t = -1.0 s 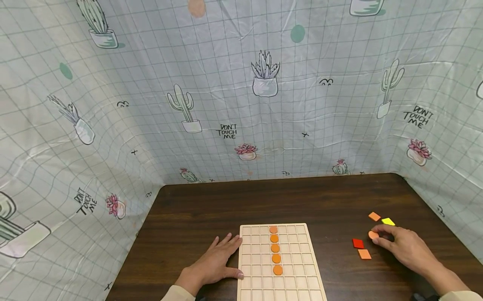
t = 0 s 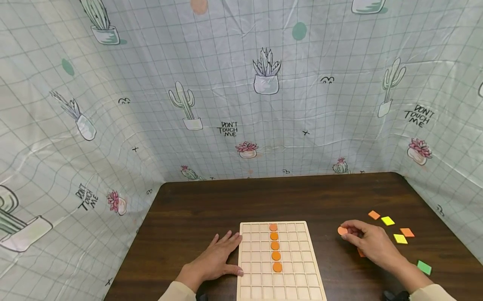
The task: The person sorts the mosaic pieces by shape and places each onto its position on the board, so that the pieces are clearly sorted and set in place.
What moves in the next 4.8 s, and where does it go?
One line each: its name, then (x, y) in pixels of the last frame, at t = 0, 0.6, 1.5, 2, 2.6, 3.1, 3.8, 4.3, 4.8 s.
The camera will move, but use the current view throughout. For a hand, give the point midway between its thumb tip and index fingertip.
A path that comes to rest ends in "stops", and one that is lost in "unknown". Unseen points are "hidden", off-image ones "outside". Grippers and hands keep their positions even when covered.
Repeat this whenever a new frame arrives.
light orange round tile: (342, 231) (315, 238) (291, 262) (283, 276) (280, 277) stops
right hand: (340, 230) (315, 237) (290, 261) (281, 275) (279, 275) (278, 276) (279, 274) (282, 273) (303, 255)

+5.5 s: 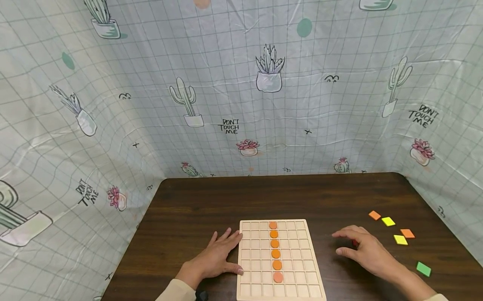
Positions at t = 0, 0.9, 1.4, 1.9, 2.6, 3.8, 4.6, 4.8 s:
orange square tile: hidden (362, 251) (362, 250) (361, 251) (358, 246) (330, 230) (310, 224) (305, 223)
right hand: (332, 241) (359, 250) (359, 249) (360, 251) (356, 246) (330, 229) (311, 223) (305, 222)

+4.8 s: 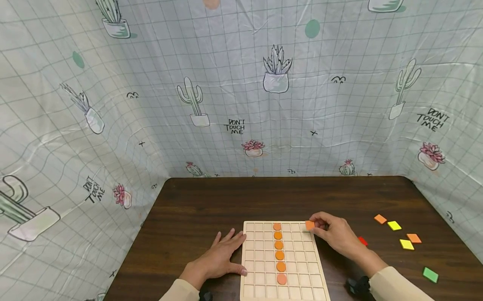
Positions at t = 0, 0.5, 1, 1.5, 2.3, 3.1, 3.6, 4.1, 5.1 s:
orange square tile: (310, 225) (299, 223) (292, 225) (288, 226) stops
right hand: (310, 224) (300, 223) (294, 223) (289, 224) (287, 226) (287, 226) (287, 226) (289, 224) (295, 223)

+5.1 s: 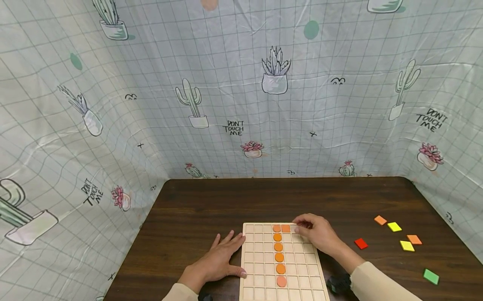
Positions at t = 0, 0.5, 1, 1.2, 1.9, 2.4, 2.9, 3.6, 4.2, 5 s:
red square tile: (361, 243) (361, 243) (361, 243) (361, 243) (361, 243) (361, 243) (361, 243) (358, 239) (355, 236) (336, 230)
right hand: (295, 224) (306, 224) (322, 225) (332, 226) (361, 234) (360, 239) (360, 240) (357, 237) (354, 234) (336, 228)

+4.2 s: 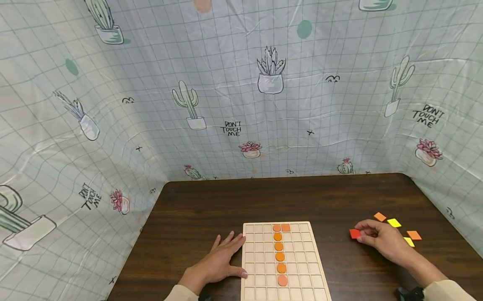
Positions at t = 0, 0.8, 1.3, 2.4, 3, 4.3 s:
red square tile: (355, 233) (336, 228) (316, 226) (288, 234) stops
right hand: (354, 231) (336, 227) (316, 224) (290, 232) stops

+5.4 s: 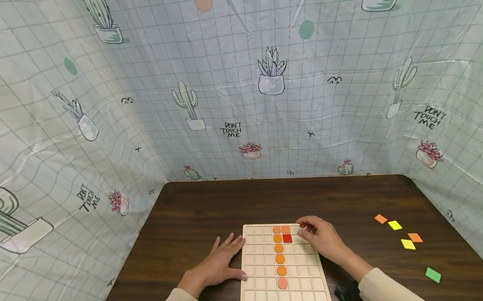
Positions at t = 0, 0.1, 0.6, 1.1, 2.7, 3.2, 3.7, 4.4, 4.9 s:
green square tile: (433, 274) (433, 274) (433, 274) (433, 274) (433, 274) (420, 268) (410, 263) (378, 247) (355, 241)
right hand: (298, 226) (300, 225) (322, 227) (345, 229) unknown

